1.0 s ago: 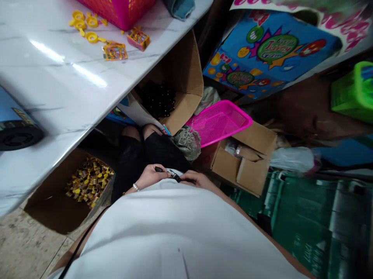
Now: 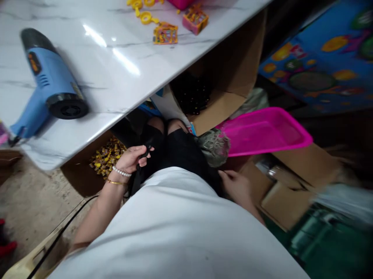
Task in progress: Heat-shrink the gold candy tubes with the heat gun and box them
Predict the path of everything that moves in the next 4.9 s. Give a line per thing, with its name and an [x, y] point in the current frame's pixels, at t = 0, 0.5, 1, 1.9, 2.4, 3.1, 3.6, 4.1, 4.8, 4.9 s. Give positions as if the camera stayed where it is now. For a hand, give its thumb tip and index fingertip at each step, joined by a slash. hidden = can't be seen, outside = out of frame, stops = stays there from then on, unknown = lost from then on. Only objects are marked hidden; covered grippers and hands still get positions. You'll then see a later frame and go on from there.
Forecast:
left hand: [150, 149]/[153, 152] [198, 176]/[187, 182] [195, 176]/[185, 183] [194, 176]/[186, 180] [193, 176]/[185, 180] [191, 178]/[189, 182] [191, 182]/[189, 184] [191, 190]/[189, 192] [195, 186]/[189, 181] [195, 185]/[190, 181]

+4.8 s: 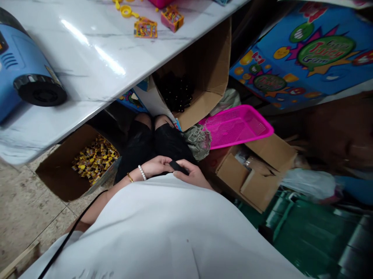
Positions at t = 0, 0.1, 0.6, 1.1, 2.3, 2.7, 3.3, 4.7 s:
open cardboard box with blue printed sides: [188, 81] [188, 81] [188, 81] [188, 81] [186, 77] [171, 77] stops
left hand: [179, 172]/[175, 169] [180, 171]/[176, 169] [179, 171]/[175, 173] [105, 143]/[106, 144] unknown
right hand: [174, 172]/[172, 167] [182, 164]/[180, 165] [190, 153]/[195, 144] [164, 171]/[158, 167] [188, 92]/[187, 99] [177, 68]/[175, 84] [235, 118]/[251, 119] unknown

